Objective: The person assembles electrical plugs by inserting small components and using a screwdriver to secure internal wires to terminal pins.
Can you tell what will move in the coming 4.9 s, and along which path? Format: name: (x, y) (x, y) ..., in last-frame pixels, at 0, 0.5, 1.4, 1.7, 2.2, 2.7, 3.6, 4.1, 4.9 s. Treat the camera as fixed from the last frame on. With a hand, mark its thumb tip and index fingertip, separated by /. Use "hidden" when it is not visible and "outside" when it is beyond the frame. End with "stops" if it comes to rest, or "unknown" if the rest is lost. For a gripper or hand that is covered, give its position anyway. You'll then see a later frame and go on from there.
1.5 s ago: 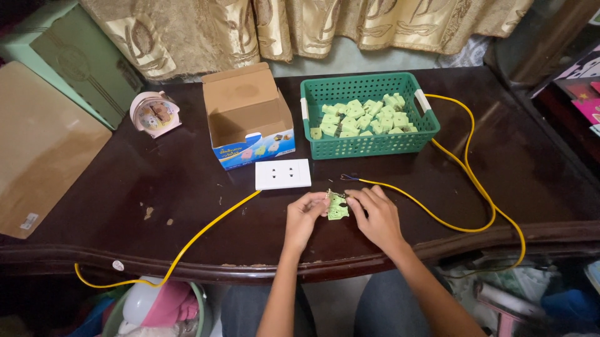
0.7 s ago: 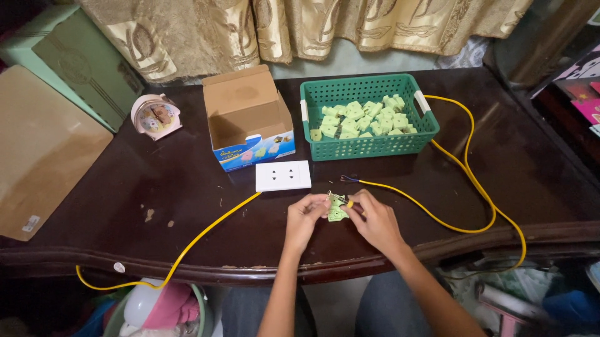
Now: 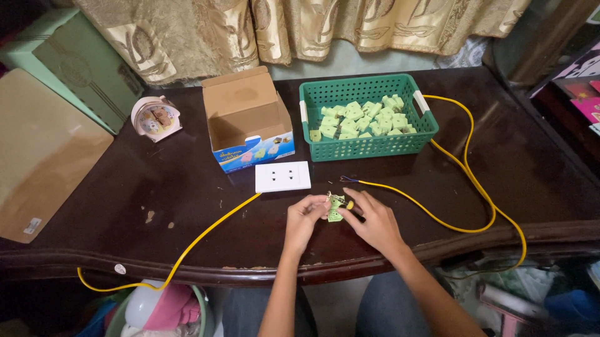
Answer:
metal plug pin: (329, 195) (329, 195) (326, 208) (325, 210) (325, 210) (325, 211) (325, 211) (325, 211) hidden
metal plug pin: hidden hidden hidden hidden hidden (311, 206) (323, 194) stops
left hand: (329, 205)/(329, 199) (328, 207)/(329, 201) (325, 212)/(325, 204) (320, 212)/(326, 209) (318, 214)/(323, 215) (307, 209)/(305, 213) (319, 201)/(318, 194) (322, 202)/(321, 194) (325, 206)/(325, 199)
right hand: (340, 211)/(344, 194) (344, 213)/(352, 205) (344, 206)/(352, 199) (344, 206)/(352, 198) (344, 205)/(352, 198) (346, 206)/(355, 197) (340, 213)/(345, 201) (341, 212)/(344, 201) (339, 214)/(347, 190)

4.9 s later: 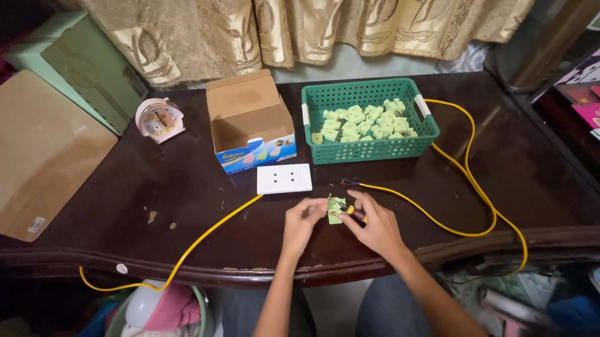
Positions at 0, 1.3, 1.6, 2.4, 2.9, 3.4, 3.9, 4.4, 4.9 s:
right hand: (341, 217)/(349, 193) (345, 206)/(346, 199) (342, 209)/(343, 196) (344, 212)/(349, 205) (345, 207)/(345, 200) (340, 214)/(344, 196) (344, 214)/(349, 206) (344, 207)/(345, 199) (340, 216)/(346, 195)

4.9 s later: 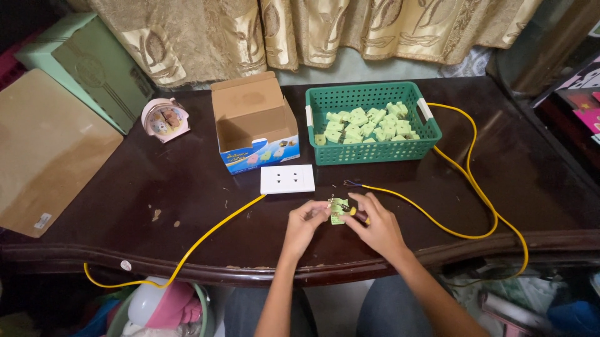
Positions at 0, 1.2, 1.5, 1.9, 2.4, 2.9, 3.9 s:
right hand: (342, 218)/(349, 197) (347, 210)/(345, 200) (345, 216)/(345, 201) (345, 215)/(352, 209) (347, 208)/(346, 201) (345, 219)/(351, 200) (348, 213)/(350, 212)

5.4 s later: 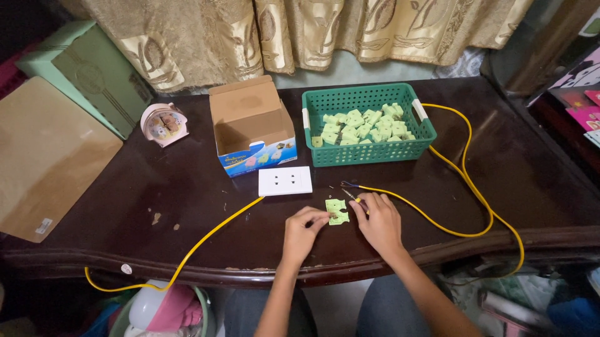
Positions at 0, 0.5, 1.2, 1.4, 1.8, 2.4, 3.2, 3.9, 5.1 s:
left hand: (330, 220)/(333, 214) (324, 223)/(330, 223) (332, 226)/(332, 224) (332, 225)/(332, 225) (333, 226)/(331, 216) (333, 226)/(330, 219) (330, 226)/(324, 208) (316, 211)/(304, 194) (315, 209)/(311, 199)
right hand: (352, 203)/(359, 201) (350, 205)/(361, 199) (351, 208)/(360, 201) (351, 207)/(360, 201) (351, 208)/(359, 200) (337, 205)/(337, 198) (336, 218)/(337, 211) (332, 227)/(333, 221) (330, 224)/(332, 221)

